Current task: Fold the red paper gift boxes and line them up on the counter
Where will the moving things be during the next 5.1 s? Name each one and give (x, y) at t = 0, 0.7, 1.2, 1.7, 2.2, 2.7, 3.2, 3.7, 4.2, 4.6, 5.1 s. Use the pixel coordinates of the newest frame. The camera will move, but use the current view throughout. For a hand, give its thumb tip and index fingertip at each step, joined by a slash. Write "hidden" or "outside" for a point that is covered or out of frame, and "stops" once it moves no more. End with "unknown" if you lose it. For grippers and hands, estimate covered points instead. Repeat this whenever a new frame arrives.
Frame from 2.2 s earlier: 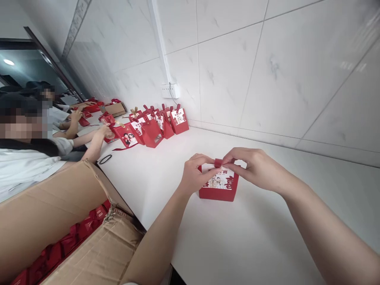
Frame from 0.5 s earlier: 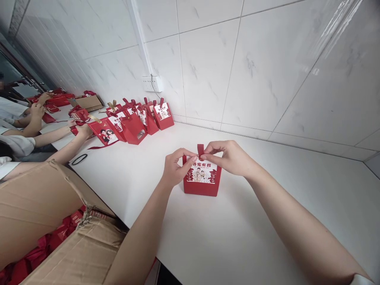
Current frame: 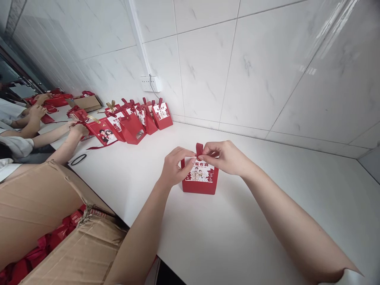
left hand: (194, 160)/(196, 159) (198, 161)/(196, 158) (195, 160)/(195, 158) (194, 159)/(195, 157) (193, 160)/(195, 159) (194, 159)/(195, 157) (194, 160)/(195, 158) (194, 161)/(195, 158) (196, 161)/(195, 158) (203, 163)/(200, 160) (203, 159)/(200, 158)
right hand: (201, 158)/(206, 162) (204, 156)/(205, 161) (210, 159)/(207, 160) (209, 157)/(204, 158) (208, 160)/(205, 160) (208, 158)/(204, 157) (208, 158)/(204, 159) (208, 160)/(204, 160) (208, 159)/(203, 158) (198, 152)/(207, 158) (199, 145)/(209, 155)

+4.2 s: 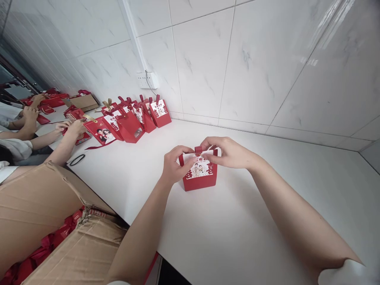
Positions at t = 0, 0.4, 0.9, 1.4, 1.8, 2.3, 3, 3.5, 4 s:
red paper gift box with ribbon loop: (199, 171) (201, 172) (204, 174) (204, 169) (204, 170) (205, 171) (195, 146) (195, 145) (195, 150)
left hand: (194, 158)/(194, 155) (201, 160)/(199, 157) (202, 156)/(199, 155) (205, 159)/(198, 155) (206, 159)/(198, 157) (206, 161)/(196, 161) (185, 147)/(186, 145) (181, 145)/(187, 150) (194, 159)/(187, 144)
right hand: (206, 156)/(202, 155) (196, 149)/(205, 155) (196, 142)/(207, 151) (201, 148)/(209, 153) (201, 149)/(212, 154) (200, 152)/(207, 157) (210, 144)/(207, 142) (208, 148)/(204, 146) (201, 156)/(200, 146)

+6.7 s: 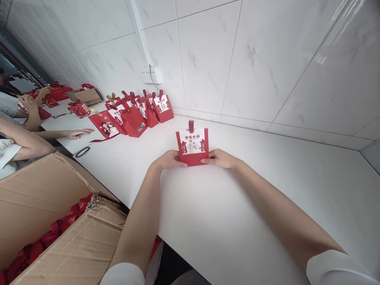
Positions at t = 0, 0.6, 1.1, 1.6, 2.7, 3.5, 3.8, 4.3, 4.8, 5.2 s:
red paper gift box with ribbon loop: (193, 147) (196, 147) (198, 144) (192, 145) (197, 141) (198, 140) (198, 141) (199, 140) (201, 139) (195, 137)
left hand: (187, 164)/(189, 159) (181, 155)/(181, 148) (199, 164)/(186, 136) unknown
right hand: (203, 160)/(208, 164) (204, 169)/(213, 171) (209, 155)/(210, 154) (202, 156)/(204, 157) (200, 155)/(207, 158) (207, 152)/(207, 154) (207, 155)/(208, 157) (206, 155)/(207, 157) (216, 140)/(215, 138) (212, 142)/(212, 144)

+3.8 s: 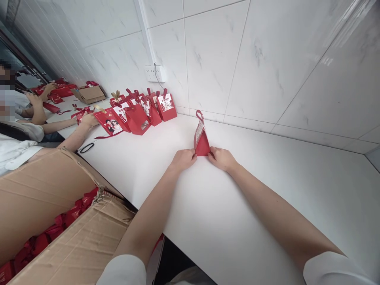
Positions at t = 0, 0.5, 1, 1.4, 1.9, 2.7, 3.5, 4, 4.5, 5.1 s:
red paper gift box with ribbon loop: (201, 140) (202, 138) (205, 138) (199, 136) (188, 129) (200, 139) (195, 150) (199, 140) (199, 140) (201, 143)
left hand: (195, 155)/(194, 157) (195, 154)/(194, 157) (202, 151)/(192, 138) (187, 140)/(190, 137) (172, 139)/(179, 132) (185, 138)/(194, 145) (185, 141)/(190, 147) (193, 144)/(195, 142) (192, 145)/(196, 144) (196, 152)/(198, 150)
right hand: (209, 154)/(211, 156) (209, 154)/(210, 156) (219, 140)/(218, 137) (216, 141)/(215, 143) (204, 154)/(204, 138) (211, 142)/(202, 144) (210, 145)/(206, 151) (210, 144)/(209, 144) (211, 143)/(212, 148) (214, 141)/(215, 146)

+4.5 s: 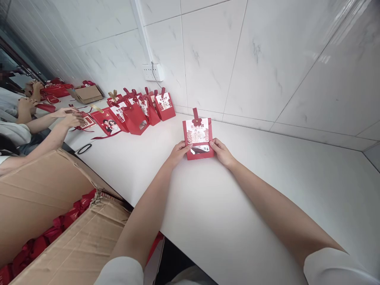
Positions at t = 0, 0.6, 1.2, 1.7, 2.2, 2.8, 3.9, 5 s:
red paper gift box with ribbon loop: (198, 139) (200, 143) (203, 153) (203, 154) (204, 153) (204, 152) (199, 142) (199, 144)
left hand: (191, 145)/(195, 143) (195, 151)/(197, 149) (195, 152)/(196, 147) (195, 153)/(197, 148) (197, 157)/(199, 152) (198, 156)/(199, 151) (193, 161)/(194, 149) (194, 151)/(194, 141)
right hand: (210, 142)/(211, 147) (213, 140)/(214, 145) (213, 133)/(217, 139) (217, 142)/(220, 144) (219, 141)/(218, 143) (217, 141)/(220, 142) (209, 152)/(206, 146) (205, 153)/(205, 139)

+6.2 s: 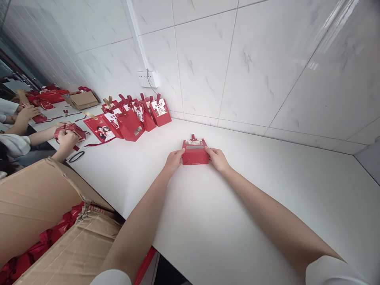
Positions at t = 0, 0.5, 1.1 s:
red paper gift box with ribbon loop: (195, 152) (197, 148) (200, 143)
right hand: (206, 146)/(206, 156) (207, 147)/(210, 153) (208, 149)/(210, 149)

